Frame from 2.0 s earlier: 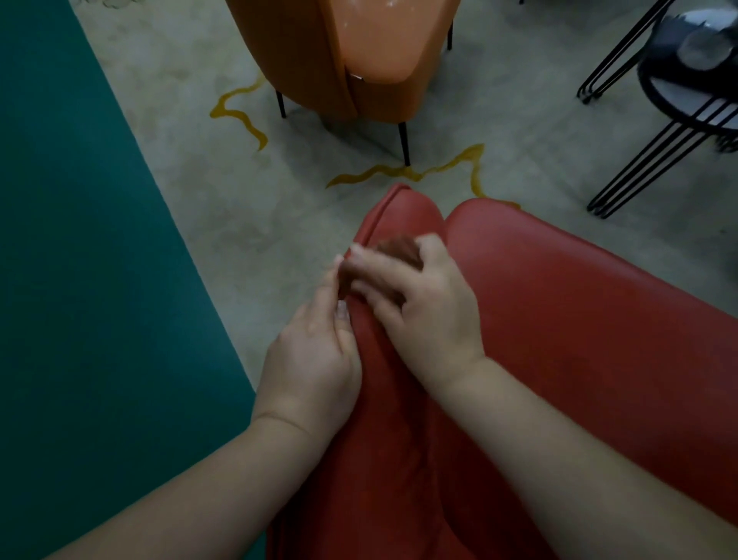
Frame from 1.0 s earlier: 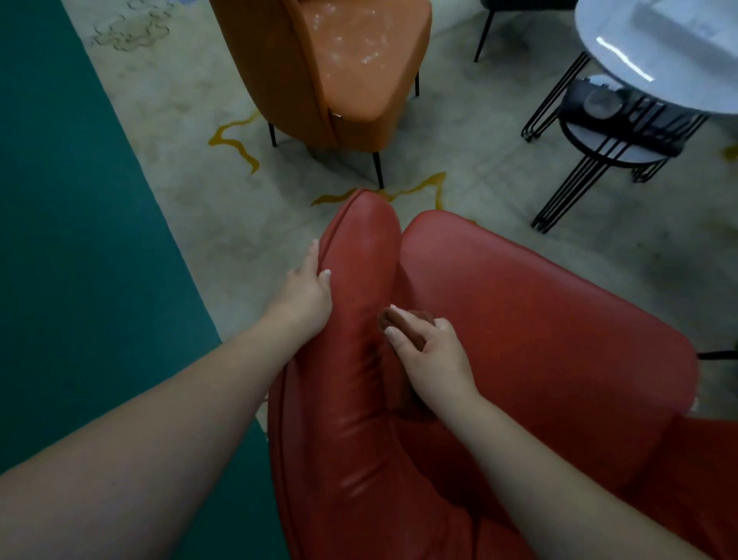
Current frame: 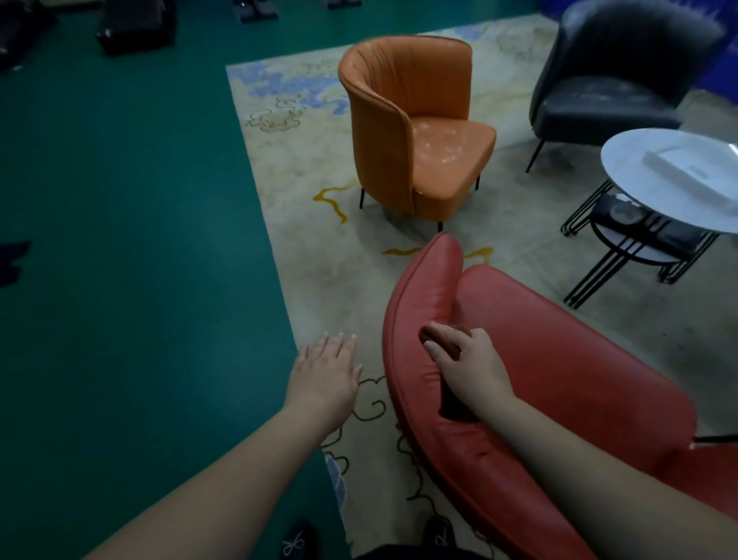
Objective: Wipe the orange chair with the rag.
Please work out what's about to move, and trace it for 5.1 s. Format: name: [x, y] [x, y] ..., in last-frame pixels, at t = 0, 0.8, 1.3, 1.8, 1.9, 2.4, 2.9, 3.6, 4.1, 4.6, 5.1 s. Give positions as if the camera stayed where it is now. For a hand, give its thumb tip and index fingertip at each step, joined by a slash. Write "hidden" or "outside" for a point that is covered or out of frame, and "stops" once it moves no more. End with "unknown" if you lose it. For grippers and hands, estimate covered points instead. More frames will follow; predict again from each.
brown rag: [446, 364] [271, 320] [291, 253] [314, 202] [321, 195] [364, 176] [430, 139] [489, 108] [561, 96] [571, 69] [547, 50]
left hand: [358, 359]/[351, 328] [191, 327]/[195, 304] [227, 250]/[231, 234] [269, 186]/[277, 176] [276, 175]/[286, 166] [330, 157]/[343, 153] [392, 121]/[401, 119] [459, 88]/[469, 87] [521, 83]/[526, 83] [521, 67]/[521, 67] [501, 56]/[496, 57]
right hand: [427, 340]/[430, 321] [246, 299]/[263, 286] [273, 235]/[286, 227] [303, 185]/[316, 182] [312, 177]/[326, 174] [363, 160]/[378, 159] [429, 124]/[441, 125] [492, 94]/[503, 98] [561, 82]/[569, 86] [567, 58]/[572, 60] [539, 43]/[540, 43]

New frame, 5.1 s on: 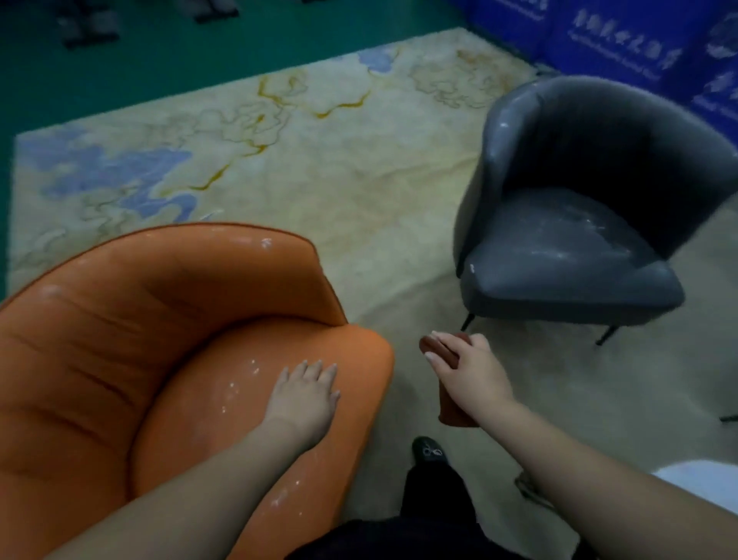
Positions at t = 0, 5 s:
brown rag: [450, 373] [240, 484]
left hand: [338, 383]/[334, 355] [249, 553]/outside
right hand: [428, 351]/[434, 332] [245, 494]/[228, 500]

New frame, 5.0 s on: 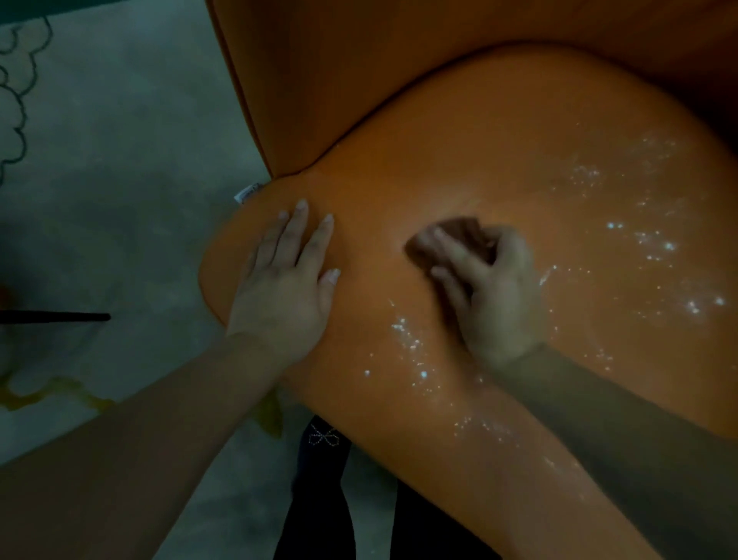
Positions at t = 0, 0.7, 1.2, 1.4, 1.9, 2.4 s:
brown rag: [453, 256] [391, 309] [419, 330] [415, 341] [438, 386] [484, 405]
left hand: [328, 265]/[317, 213] [319, 307]/[317, 253] [317, 314]/[314, 259] [316, 316]/[313, 261] [361, 345]/[367, 293] [397, 349]/[406, 295]
right hand: [430, 265]/[429, 230] [372, 313]/[385, 275] [400, 330]/[419, 295] [396, 341]/[418, 308] [425, 387]/[434, 350] [464, 408]/[462, 378]

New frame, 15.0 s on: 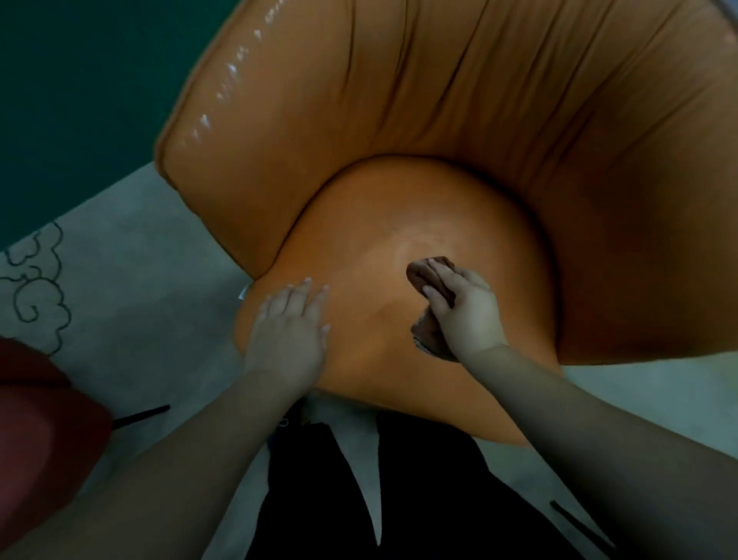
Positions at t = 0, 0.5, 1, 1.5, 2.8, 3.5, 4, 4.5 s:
brown rag: [434, 306] [330, 313] [315, 232] [260, 167] [206, 148] [224, 128] [239, 119] [229, 95]
left hand: [325, 321]/[320, 281] [170, 298]/[176, 242] [157, 178]/[157, 126] [191, 80]/[205, 28] [232, 68]/outside [234, 67]/outside [242, 48]/outside [242, 46]/outside
right hand: [428, 289]/[432, 260] [327, 284]/[344, 250] [312, 197]/[330, 166] [265, 144]/[285, 117] [199, 141]/[237, 126] [219, 115]/[253, 108] [229, 102]/[265, 96] [210, 84]/[247, 63]

